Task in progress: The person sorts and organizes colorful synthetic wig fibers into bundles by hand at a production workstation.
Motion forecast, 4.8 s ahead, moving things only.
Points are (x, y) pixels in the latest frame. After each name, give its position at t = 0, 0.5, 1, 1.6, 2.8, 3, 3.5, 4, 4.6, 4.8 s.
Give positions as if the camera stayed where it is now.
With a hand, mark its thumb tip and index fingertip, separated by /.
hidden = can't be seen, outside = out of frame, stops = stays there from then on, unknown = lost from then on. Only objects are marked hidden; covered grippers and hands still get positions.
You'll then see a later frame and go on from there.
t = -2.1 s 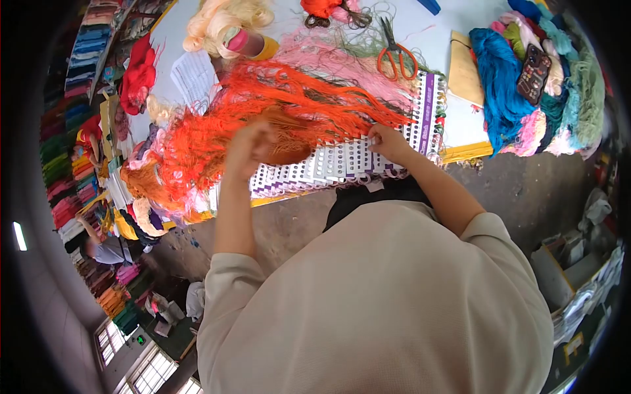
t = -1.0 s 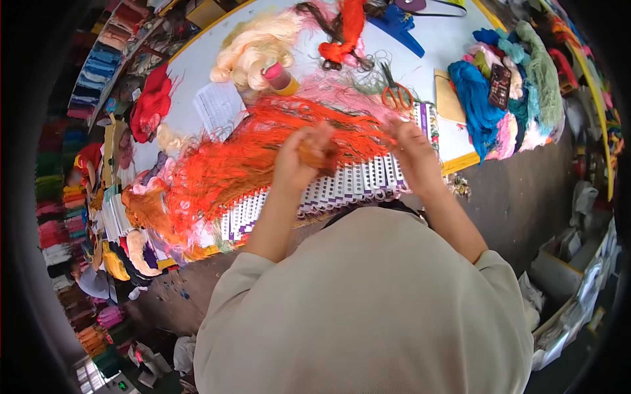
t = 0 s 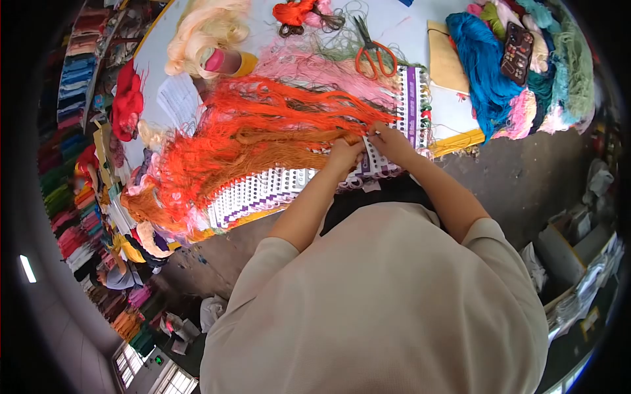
rust-brown fiber bundle: (301, 148) (304, 146) (302, 147) (234, 159) (314, 148) (318, 139) (320, 130) (323, 124) stops
left hand: (364, 143)/(364, 150) (353, 138)/(355, 140) (359, 148)/(363, 150) (209, 142)/(226, 140) (336, 140)/(347, 133) (343, 137)/(351, 129) (342, 125)/(349, 123) (349, 121)/(353, 122) stops
right hand: (371, 138)/(374, 134) (373, 137)/(373, 134) (362, 148)/(362, 138) (361, 156)/(363, 138) (355, 148)/(353, 151) (357, 143)/(353, 144) (360, 130)/(359, 132) (365, 127)/(364, 128) (364, 134)/(363, 134) (368, 130)/(367, 130)

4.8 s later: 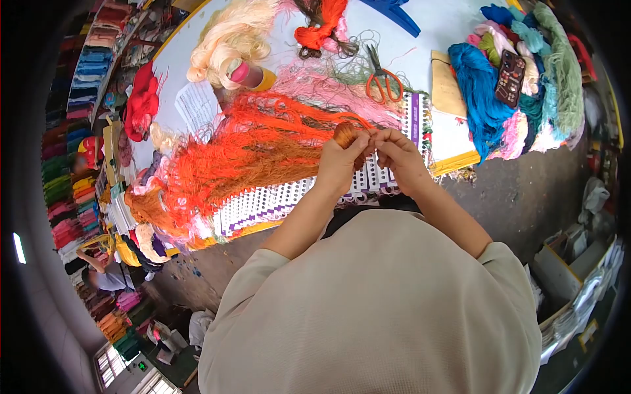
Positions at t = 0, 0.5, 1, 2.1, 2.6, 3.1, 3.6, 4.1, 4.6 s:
rust-brown fiber bundle: (344, 136) (347, 136) (323, 144) (326, 150) (326, 146) (329, 146) (251, 142) (278, 153) (297, 167)
left hand: (365, 136)/(368, 137) (373, 139)/(371, 136) (309, 132)/(310, 139) (382, 156)/(382, 158) (369, 149)/(370, 152) (386, 159)/(389, 164) (181, 147)/(191, 139) (262, 135)/(285, 115) (268, 157)/(312, 176)
right hand: (379, 143)/(378, 143) (377, 147)/(376, 147) (442, 119)/(435, 123) (386, 149)/(388, 149) (387, 152)/(388, 151) (384, 153)/(383, 147) (383, 164)/(386, 155) (299, 178)/(294, 168) (287, 184)/(289, 170)

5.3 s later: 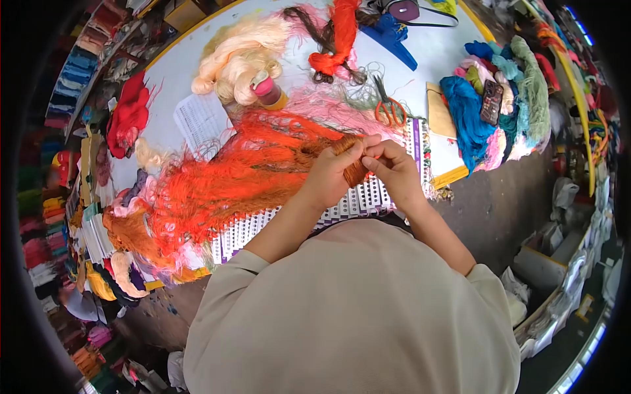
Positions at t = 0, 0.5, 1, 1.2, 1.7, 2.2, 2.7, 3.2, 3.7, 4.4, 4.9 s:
rust-brown fiber bundle: (349, 160) (336, 156) (252, 172) (243, 180) (332, 169) (345, 169) (352, 162) (348, 161) (352, 158) (397, 150) (312, 161)
left hand: (357, 143)/(377, 141) (350, 148)/(362, 145) (167, 164)/(167, 170) (185, 167)/(191, 156) (395, 169)/(396, 175) (403, 167)/(404, 170) (409, 162)/(412, 161) (331, 149)/(333, 156) (361, 135)/(376, 135) (414, 142)/(419, 139) (256, 147)/(263, 147)
right hand: (366, 162)/(367, 158) (368, 160)/(365, 159) (511, 166)/(514, 171) (531, 175)/(529, 174) (407, 163)/(407, 163) (407, 162)/(408, 162) (407, 164)/(404, 162) (405, 173)/(405, 164) (399, 161)/(400, 156) (421, 154)/(416, 154) (530, 175)/(529, 175)

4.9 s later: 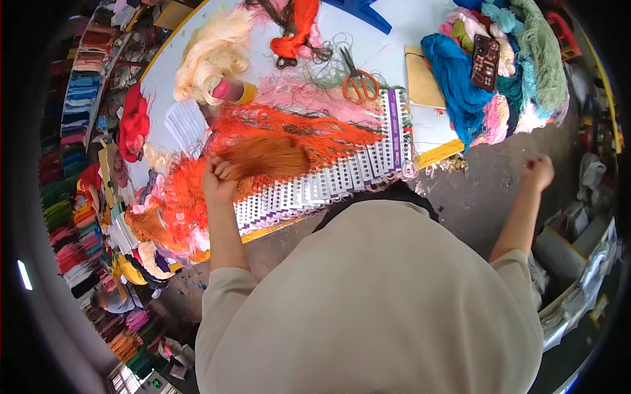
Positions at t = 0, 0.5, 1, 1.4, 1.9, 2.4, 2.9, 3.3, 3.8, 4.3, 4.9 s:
rust-brown fiber bundle: (261, 158) (309, 148) (316, 143) (314, 142) (309, 145) (276, 144) (325, 142) (333, 138) (306, 145) (321, 140) (327, 135)
left hand: (207, 155)/(212, 155) (374, 149)/(376, 151) (382, 145)/(383, 149) (375, 140)/(377, 139) (372, 146)/(364, 152) (254, 137)/(268, 131) (369, 122)/(383, 123) (379, 122)/(388, 121) (285, 127)/(293, 126) (387, 144)/(387, 146) (388, 139)/(389, 144)
right hand: (540, 155)/(539, 155) (389, 139)/(389, 138) (386, 142)/(389, 140) (387, 144)/(388, 143) (385, 150)/(386, 142) (383, 152)/(387, 144) (379, 136)/(376, 134) (396, 134)/(393, 134) (532, 131)/(530, 135) (396, 137)/(397, 136) (394, 140)/(396, 141)

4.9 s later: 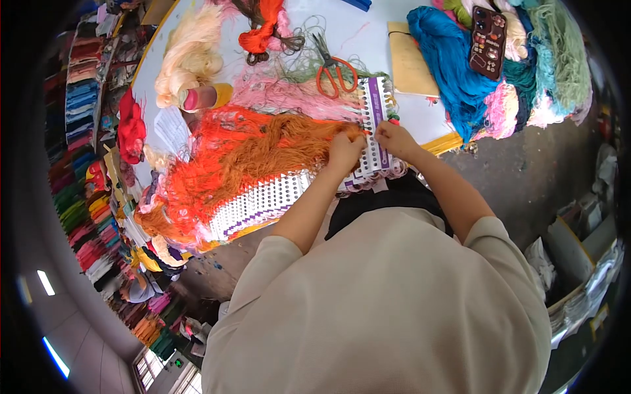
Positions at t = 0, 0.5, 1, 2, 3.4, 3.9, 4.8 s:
rust-brown fiber bundle: (296, 141) (301, 143) (294, 149) (268, 193) (243, 199) (241, 199) (260, 176)
left hand: (365, 139)/(367, 145) (380, 149)/(382, 150) (296, 139)/(302, 149) (296, 233)/(300, 238) (216, 221)/(229, 212) (222, 223)/(233, 218) (191, 218)/(192, 226)
right hand: (375, 138)/(378, 138) (376, 141)/(374, 133) (374, 154)/(378, 142) (290, 210)/(267, 196) (213, 226)/(210, 212) (216, 214)/(220, 203) (270, 169)/(274, 152)

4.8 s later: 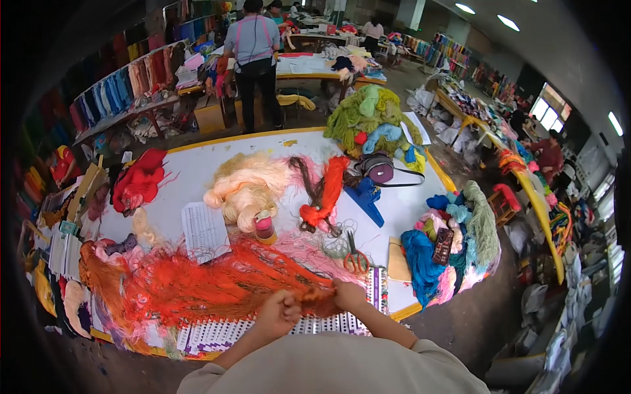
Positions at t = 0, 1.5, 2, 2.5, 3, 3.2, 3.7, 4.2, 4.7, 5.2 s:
rust-brown fiber bundle: (315, 299) (357, 223) (323, 136) (324, 185) stops
left hand: (290, 293)/(284, 301) (293, 303)/(293, 300) (263, 308)/(264, 311) (266, 305)/(266, 306) (281, 313)/(277, 304) (286, 327)/(278, 309) (287, 353)/(275, 339) (184, 326)/(165, 315) (93, 271)/(83, 265) (93, 250)/(86, 239)
right hand: (332, 295)/(337, 286) (366, 141)/(359, 143) (329, 94)/(332, 91) (349, 267)/(347, 267) (358, 324)/(359, 325) (370, 334)/(371, 333) (353, 367)/(352, 364) (298, 367)/(298, 364) (230, 364)/(233, 361) (244, 381)/(250, 379)

